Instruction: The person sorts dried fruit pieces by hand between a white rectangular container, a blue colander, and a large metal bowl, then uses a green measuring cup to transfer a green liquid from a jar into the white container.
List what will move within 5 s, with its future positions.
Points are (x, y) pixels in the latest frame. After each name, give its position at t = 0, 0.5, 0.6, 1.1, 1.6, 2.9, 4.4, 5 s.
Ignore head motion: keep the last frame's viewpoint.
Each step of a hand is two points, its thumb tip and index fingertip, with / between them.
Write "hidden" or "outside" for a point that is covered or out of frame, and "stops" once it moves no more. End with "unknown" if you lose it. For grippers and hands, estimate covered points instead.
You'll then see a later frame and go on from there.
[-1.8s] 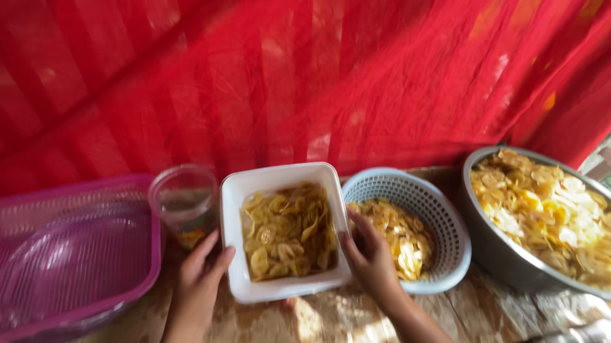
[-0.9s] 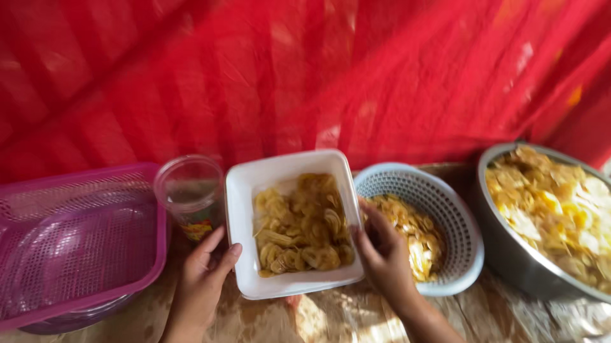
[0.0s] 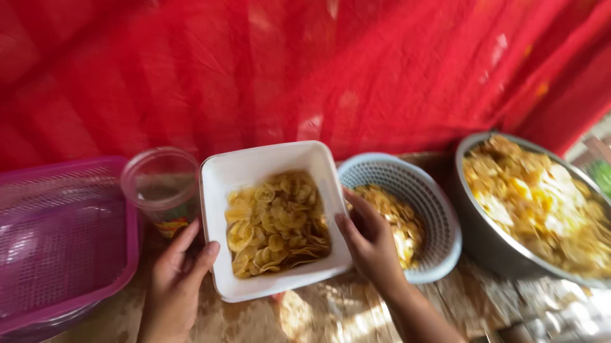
white square plastic container: (275, 220) (283, 213) (286, 219) (285, 221) (287, 225) (281, 220) (287, 215) (286, 222)
left hand: (219, 239)/(215, 213) (228, 232)/(224, 207) (229, 237)/(226, 213) (229, 242)/(226, 218) (229, 244)/(226, 220) (227, 237)/(223, 213) (231, 239)/(224, 213) (232, 242)/(228, 218)
right hand: (335, 216)/(338, 194) (341, 210)/(345, 187) (340, 223)/(344, 199) (338, 227)/(340, 207) (338, 229)/(342, 208) (340, 222)/(343, 198) (344, 217)/(347, 195) (340, 230)/(342, 206)

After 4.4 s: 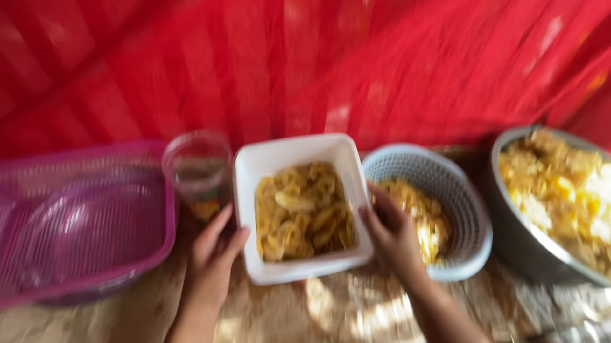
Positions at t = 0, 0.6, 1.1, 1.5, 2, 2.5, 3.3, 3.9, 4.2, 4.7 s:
white square plastic container: (302, 208) (301, 215) (307, 215) (301, 212) (298, 212) (305, 195) (301, 219) (304, 216) stops
left hand: (247, 230)/(240, 205) (248, 233)/(244, 210) (253, 240)/(246, 217) (249, 228)/(243, 202) (246, 226)/(239, 201) (247, 225)/(242, 206) (244, 225)/(238, 203) (245, 234)/(242, 210) (247, 227)/(240, 203) (250, 225)/(243, 201)
right hand: (359, 211)/(363, 189) (355, 224)/(357, 200) (361, 225)/(364, 204) (359, 219)/(365, 194) (353, 221)/(357, 197) (361, 210)/(364, 189) (356, 219)/(360, 195) (357, 218)/(359, 197) (359, 216)/(362, 191) (363, 219)/(368, 195)

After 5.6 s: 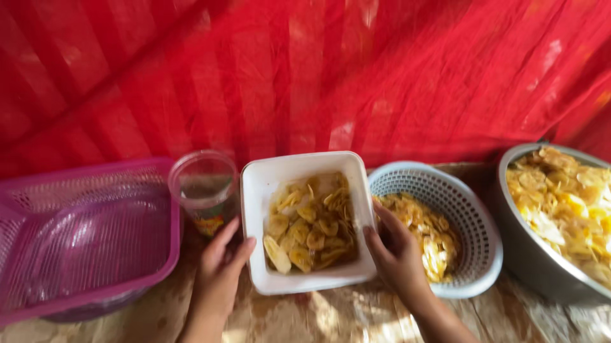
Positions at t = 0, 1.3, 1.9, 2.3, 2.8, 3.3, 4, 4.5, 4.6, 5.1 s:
white square plastic container: (307, 222) (309, 218) (305, 229) (307, 221) (302, 237) (306, 220) (310, 224) (309, 225) (309, 224) (307, 215)
right hand: (367, 225)/(371, 202) (362, 226)/(362, 207) (362, 230)/(366, 206) (362, 230)/(365, 206) (357, 234)/(360, 209) (360, 229)/(361, 207) (363, 227)/(365, 202) (363, 226)/(367, 204) (363, 227)/(367, 203) (361, 217)/(364, 194)

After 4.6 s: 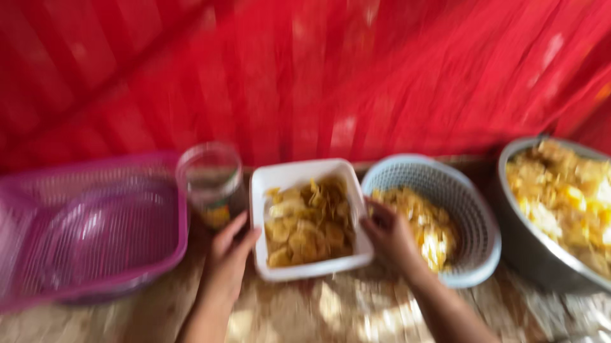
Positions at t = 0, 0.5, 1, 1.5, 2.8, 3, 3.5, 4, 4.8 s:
white square plastic container: (310, 219) (308, 210) (306, 202) (311, 211) (309, 216) (311, 217) (310, 212) (402, 135) (476, 141)
left hand: (258, 228)/(255, 207) (257, 225)/(252, 203) (253, 224)/(249, 201) (258, 227)/(254, 205) (257, 232)/(253, 213) (260, 232)/(256, 212) (257, 237)/(253, 216) (306, 178)/(297, 148) (379, 235)/(363, 213)
right hand: (364, 222)/(368, 198) (361, 212)/(365, 189) (361, 209)/(365, 185) (364, 212)/(367, 189) (359, 225)/(364, 199) (362, 225)/(365, 199) (366, 222)/(368, 200) (467, 157)/(468, 129) (495, 191)/(484, 162)

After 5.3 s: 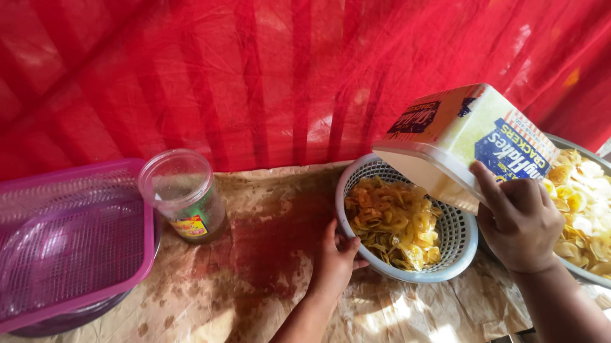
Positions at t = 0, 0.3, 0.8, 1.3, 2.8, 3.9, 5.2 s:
white square plastic container: (463, 146) (468, 146) (465, 150) (468, 160) (473, 164) (279, 229) (283, 222)
left hand: (358, 239)/(342, 216) (356, 240)/(341, 217) (357, 239)/(342, 217) (356, 241)/(343, 220) (355, 244)/(347, 225) (231, 240)/(219, 219) (237, 229)/(225, 210)
right hand: (493, 199)/(481, 169) (494, 197)/(481, 170) (494, 202)/(479, 175) (495, 206)/(481, 181) (508, 216)/(499, 190) (534, 205)/(539, 186) (513, 194)/(550, 178)

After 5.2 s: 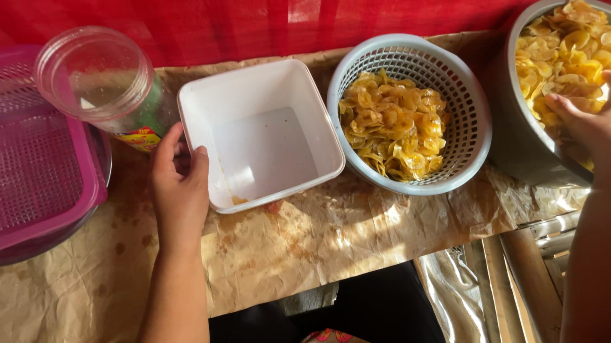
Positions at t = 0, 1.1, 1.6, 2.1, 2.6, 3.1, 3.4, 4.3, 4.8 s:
right hand: (552, 99)/(607, 77) (546, 99)/(587, 87) (543, 123)/(579, 109) unknown

